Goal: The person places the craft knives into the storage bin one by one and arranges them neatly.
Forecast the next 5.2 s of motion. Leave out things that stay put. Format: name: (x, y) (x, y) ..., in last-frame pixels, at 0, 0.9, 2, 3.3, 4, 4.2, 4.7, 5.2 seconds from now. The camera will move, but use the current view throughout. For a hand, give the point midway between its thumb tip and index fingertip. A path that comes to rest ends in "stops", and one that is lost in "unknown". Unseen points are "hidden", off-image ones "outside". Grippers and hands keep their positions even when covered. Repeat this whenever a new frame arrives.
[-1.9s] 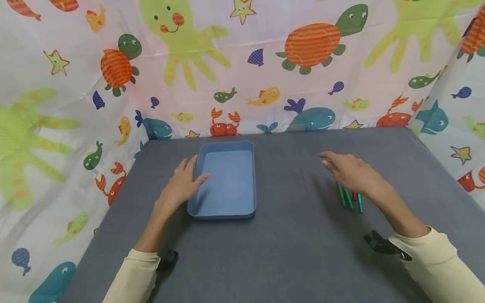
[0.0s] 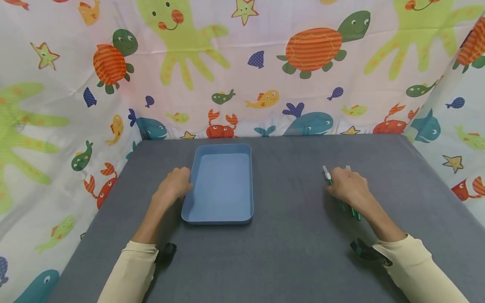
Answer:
green craft knife with clear cap: (334, 189) (279, 179) (214, 194) (192, 201) stops
right hand: (333, 187) (279, 178) (215, 193) (196, 200) (198, 199) (210, 187) (277, 158) (322, 163)

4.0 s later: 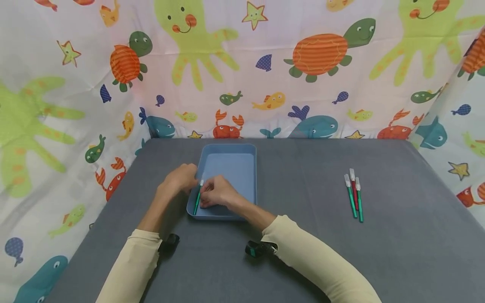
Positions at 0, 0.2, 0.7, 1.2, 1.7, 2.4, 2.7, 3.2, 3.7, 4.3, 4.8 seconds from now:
green craft knife with clear cap: (351, 196) (351, 196) (351, 196) (351, 196) (351, 196) (351, 196) (351, 196) (349, 194) (349, 191) (344, 182) (342, 180)
right hand: (204, 195) (216, 183) (281, 157) (326, 164) (342, 169) (351, 185) (351, 192) (347, 195) (348, 192) (343, 184) (342, 182)

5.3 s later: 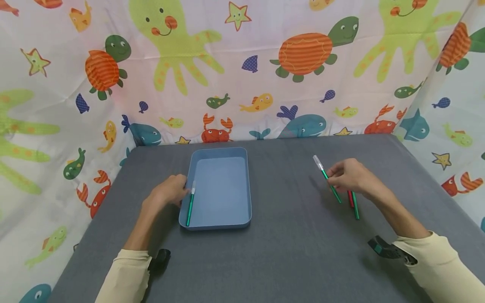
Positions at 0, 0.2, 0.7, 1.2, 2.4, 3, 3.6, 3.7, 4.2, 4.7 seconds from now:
green craft knife with clear cap: (328, 179) (326, 179) (309, 178) (281, 175) (223, 189) (206, 200) (195, 205) stops
right hand: (327, 180) (325, 179) (309, 179) (284, 176) (225, 192) (209, 201) (200, 203) (200, 205) (200, 205) (228, 185)

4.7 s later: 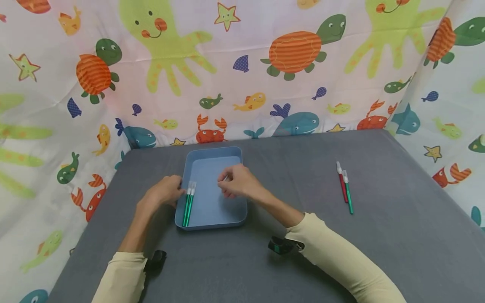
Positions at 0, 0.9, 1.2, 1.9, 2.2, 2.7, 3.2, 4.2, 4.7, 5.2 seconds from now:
green craft knife with clear cap: (348, 192) (348, 192) (348, 192) (348, 192) (351, 192) (355, 192) (353, 186) (307, 179) (266, 186) (232, 190)
right hand: (222, 184) (316, 167) (345, 167) (350, 186) (350, 188) (353, 190) (350, 185) (305, 176) (266, 182) (233, 188)

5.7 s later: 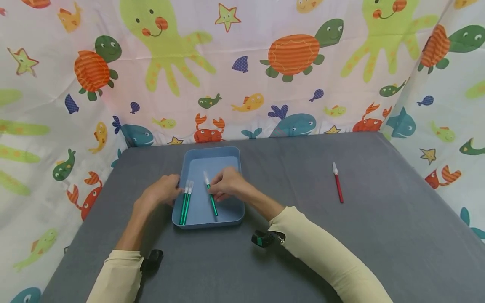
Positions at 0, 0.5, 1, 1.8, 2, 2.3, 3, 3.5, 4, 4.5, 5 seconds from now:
green craft knife with clear cap: (211, 194) (195, 203) (190, 205) stops
right hand: (211, 192) (198, 199) (196, 201) (211, 185) (222, 178) (240, 170) (292, 163) (325, 164) (338, 174) (338, 184) (334, 185)

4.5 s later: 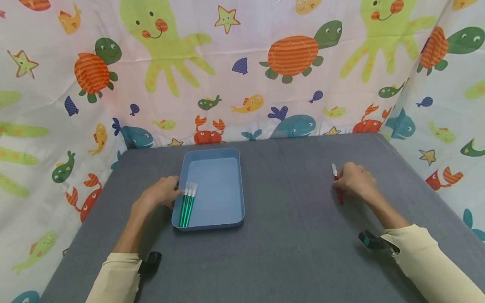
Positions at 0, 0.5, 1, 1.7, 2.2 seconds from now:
red craft knife with clear cap: (338, 183) (336, 185) (319, 182) (277, 182) (235, 192)
right hand: (338, 185) (334, 186) (317, 182) (278, 183) (238, 193)

